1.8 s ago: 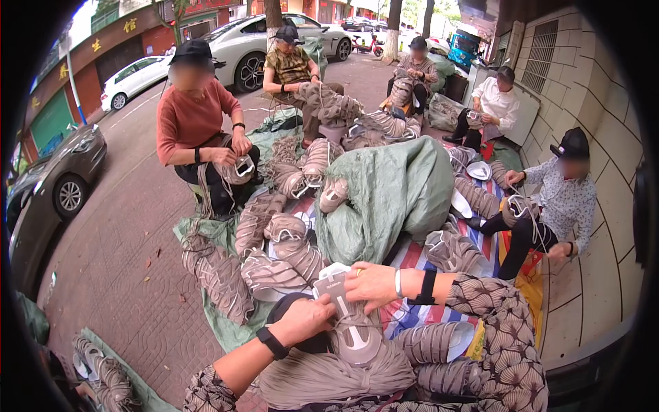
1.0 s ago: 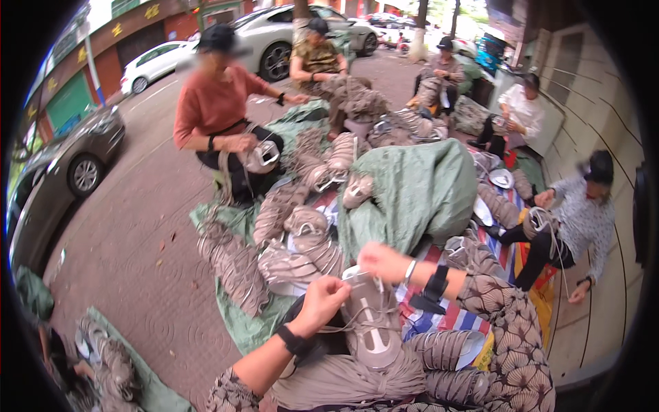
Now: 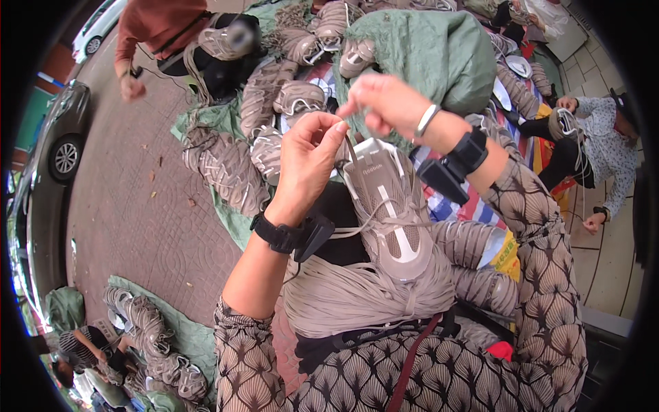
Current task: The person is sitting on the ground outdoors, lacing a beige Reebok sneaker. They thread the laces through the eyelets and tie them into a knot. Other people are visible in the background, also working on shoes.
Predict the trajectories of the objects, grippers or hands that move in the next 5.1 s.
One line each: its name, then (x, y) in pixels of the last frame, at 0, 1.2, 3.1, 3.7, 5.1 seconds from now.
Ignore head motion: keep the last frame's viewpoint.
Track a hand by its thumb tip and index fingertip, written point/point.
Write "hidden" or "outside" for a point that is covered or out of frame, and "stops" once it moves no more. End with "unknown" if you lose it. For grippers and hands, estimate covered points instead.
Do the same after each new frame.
beige shoelace: (379, 211) (384, 209) (384, 203) (399, 207) (391, 210)
left hand: (345, 125)/(345, 128) (369, 180)/(363, 173) (310, 69)/(342, 97) (177, 233)/(168, 248) (349, 217)/(348, 213)
right hand: (353, 89)/(352, 103) (338, 17)/(332, 35) (369, 135)/(366, 140) (559, 75)/(563, 85) (424, 194)/(428, 195)

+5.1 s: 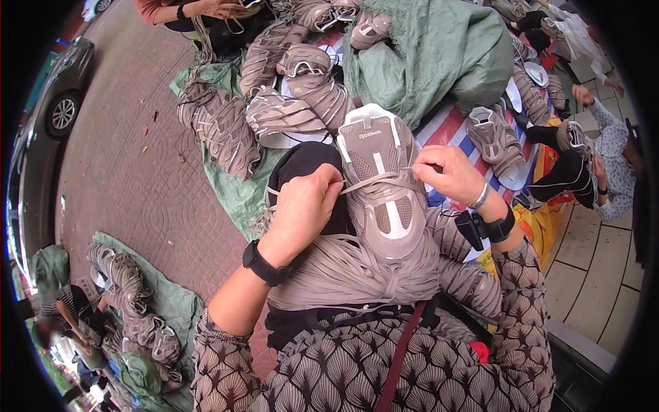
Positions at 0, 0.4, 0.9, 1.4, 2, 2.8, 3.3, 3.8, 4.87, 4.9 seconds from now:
beige shoelace: (380, 181) (378, 182) (380, 180) (382, 179) (380, 180) (378, 172) (383, 184) (380, 173) (368, 118) (367, 117)
left hand: (334, 184)/(333, 180) (343, 186)/(337, 184) (350, 186)/(343, 186) (349, 189)/(358, 169) (358, 179)/(351, 178) (345, 57)/(356, 68) outside (362, 183)/(355, 176) (397, 190)/(401, 182) (400, 189)/(403, 182)
right hand: (418, 170)/(421, 172) (413, 171)/(421, 172) (409, 170)/(416, 173) (417, 169)/(404, 151) (401, 167)/(409, 166) (316, 5)/(314, 18) (334, 28)/(335, 46) (360, 2)/(353, 17) (362, 8)/(354, 25) (359, 10)/(351, 27)

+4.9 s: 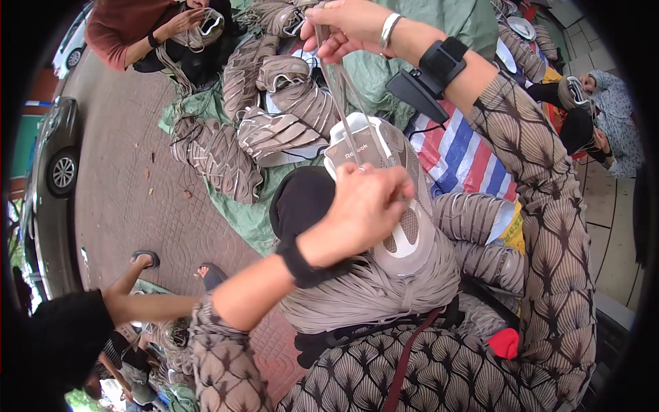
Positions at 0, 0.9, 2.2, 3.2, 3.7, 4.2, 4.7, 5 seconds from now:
beige shoelace: (348, 134) (372, 190) (376, 197) (373, 195) (378, 198) (374, 180) (373, 185) (375, 188)
left hand: (398, 203)/(401, 195) (352, 202)/(350, 192) (290, 76)/(318, 100) (292, 79)/(320, 80) (268, 62)/(287, 44) (114, 127)/(133, 110) (169, 232)/(176, 237) (335, 188)/(326, 193)
right hand: (310, 15)/(308, 36) (310, 6)/(306, 27) (377, 158)/(369, 149) (386, 165)/(382, 155) (398, 170)/(388, 165) (566, 46)/(574, 64) (540, 131)/(531, 128) (422, 157)/(422, 175)

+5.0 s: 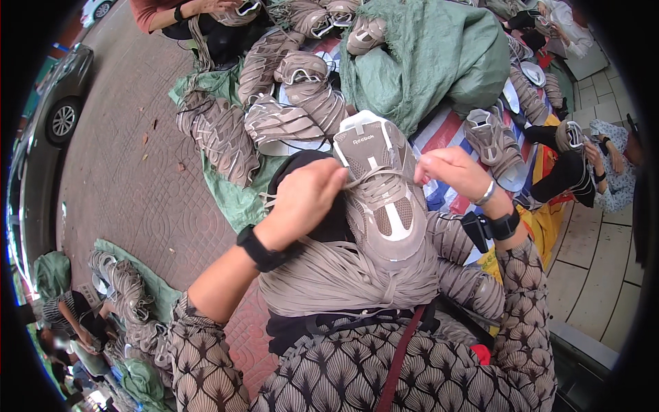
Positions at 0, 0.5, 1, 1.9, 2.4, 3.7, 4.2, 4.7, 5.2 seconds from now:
beige shoelace: (378, 180) (379, 181) (375, 179) (381, 180) (379, 180) (370, 180) (374, 179) (386, 173) (391, 167)
left hand: (342, 171)/(332, 177) (355, 178)/(351, 194) (334, 176)/(330, 182) (360, 182)/(349, 184) (346, 186)/(349, 164) (351, 42)/(357, 50) (341, 5)/(347, 14) (363, 179)/(356, 171) (373, 178)/(371, 171)
right hand: (425, 160)/(422, 178) (405, 163)/(417, 176) (398, 164)/(410, 172) (400, 163)/(412, 169) (411, 167)/(409, 146) (346, 10)/(345, 19) (354, 63)/(353, 80) (377, 29)/(367, 45) (401, 29)/(379, 39)

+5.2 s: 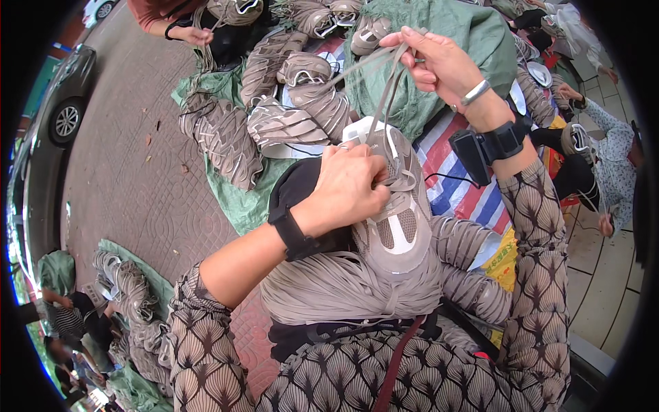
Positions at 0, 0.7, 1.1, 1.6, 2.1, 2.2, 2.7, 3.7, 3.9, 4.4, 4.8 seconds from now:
beige shoelace: (394, 177) (393, 179) (385, 184) (378, 189) (387, 189) (390, 175) (385, 189) (382, 187) (377, 186) (384, 184) (397, 202)
left hand: (375, 188)/(374, 181) (376, 189)/(372, 179) (362, 192)/(358, 190) (347, 204)/(349, 196) (367, 193)/(371, 179) (390, 194)/(393, 181) (392, 185)/(384, 169) (364, 141)/(360, 128) (374, 149)/(370, 145) (388, 170)/(388, 184) (410, 51)/(410, 101)
right hand: (405, 31)/(382, 42) (413, 39)/(384, 52) (415, 40)/(384, 54) (402, 50)/(377, 68) (405, 27)/(387, 36) (395, 27)/(376, 37) (401, 29)/(377, 38) (368, 11)/(363, 30) outside/(365, 8) (430, 45)/(430, 54) (431, 57)/(381, 68)

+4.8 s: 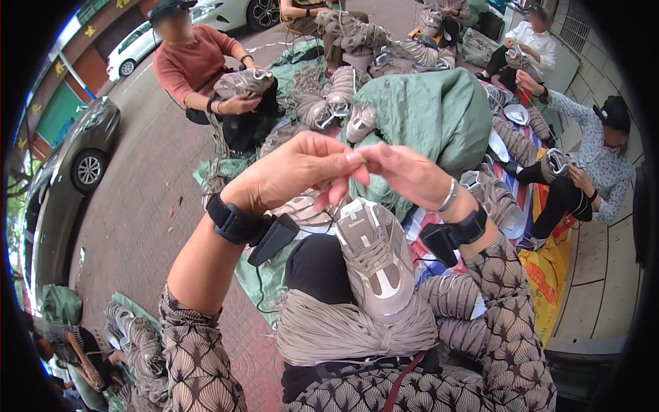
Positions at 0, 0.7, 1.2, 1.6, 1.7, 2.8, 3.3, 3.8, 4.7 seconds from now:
beige shoelace: (366, 247) (348, 257) (365, 250) (365, 262) (365, 262) (365, 257) (365, 256) (365, 258) (366, 264)
left hand: (359, 155)/(365, 184) (296, 240)/(296, 210) (358, 233)/(357, 237) (355, 252)/(349, 247) (353, 251)/(348, 247) (356, 245)/(342, 243) (352, 247)/(347, 244) (351, 239)/(345, 230) (356, 208)/(347, 207)
right hand: (376, 153)/(350, 165) (358, 257)/(369, 267) (364, 235)/(370, 249) (376, 253)/(371, 245) (378, 249)/(369, 244) (386, 241)/(370, 242) (385, 242)/(369, 241) (372, 237)/(375, 232) (507, 274)/(507, 270)

